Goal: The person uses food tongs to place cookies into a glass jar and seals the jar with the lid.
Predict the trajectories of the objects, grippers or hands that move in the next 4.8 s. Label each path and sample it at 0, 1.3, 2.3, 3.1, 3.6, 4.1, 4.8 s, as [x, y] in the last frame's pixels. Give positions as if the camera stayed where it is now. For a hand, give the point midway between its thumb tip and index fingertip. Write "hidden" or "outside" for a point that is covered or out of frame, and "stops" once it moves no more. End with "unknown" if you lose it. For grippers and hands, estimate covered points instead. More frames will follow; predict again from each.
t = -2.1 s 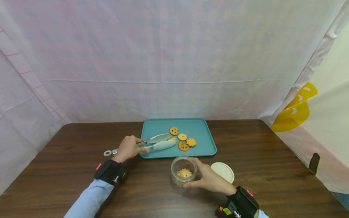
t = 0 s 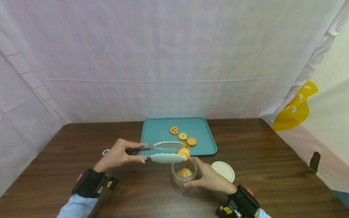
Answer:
metal tongs with pale tips: [149, 152] [150, 154] [147, 142] [149, 137] [151, 136] stops
scalloped golden cookie: [184, 153] [181, 172] stops
left hand: [144, 153] [145, 155] [145, 143] [147, 138] [150, 137] stops

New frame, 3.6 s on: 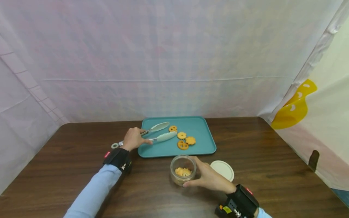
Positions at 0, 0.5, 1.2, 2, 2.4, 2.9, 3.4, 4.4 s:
metal tongs with pale tips: [149, 136] [151, 135] [150, 135] [144, 138] [142, 141] [140, 147] [146, 153] [149, 157]
pretzel-shaped cookie: [173, 129] [173, 129] [172, 129] [169, 130] [171, 134] [172, 142] [179, 152] [183, 160]
left hand: [148, 136] [150, 136] [150, 136] [142, 139] [140, 142] [137, 148] [142, 153] [145, 158]

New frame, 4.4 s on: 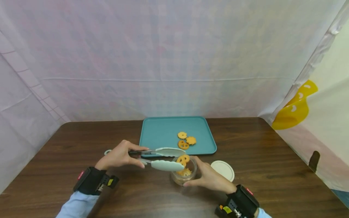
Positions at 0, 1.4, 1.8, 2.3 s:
metal tongs with pale tips: [150, 157] [150, 143] [153, 139] [159, 137]
left hand: [146, 157] [149, 144] [152, 140] [158, 138]

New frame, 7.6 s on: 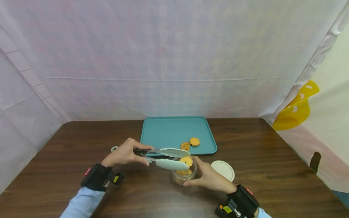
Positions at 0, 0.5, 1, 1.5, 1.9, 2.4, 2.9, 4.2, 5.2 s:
metal tongs with pale tips: [154, 156] [154, 156] [155, 156] [155, 154] [157, 144] [164, 142] [169, 142] [170, 141] [164, 140]
round ridged cookie: [186, 162] [187, 162] [188, 169] stops
darker pretzel-shaped cookie: [185, 147] [185, 147] [185, 147] [185, 147] [185, 147] [185, 147] [185, 147] [182, 140] [179, 139]
left hand: [151, 156] [151, 156] [151, 156] [153, 154] [156, 145] [163, 143] [168, 143] [169, 142] [165, 141]

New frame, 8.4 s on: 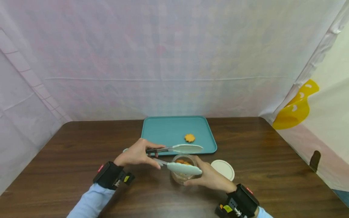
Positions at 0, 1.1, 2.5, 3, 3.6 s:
metal tongs with pale tips: [165, 156] [163, 140] [168, 141] [167, 141] [161, 140]
left hand: [162, 156] [163, 141] [168, 142] [168, 142] [161, 141]

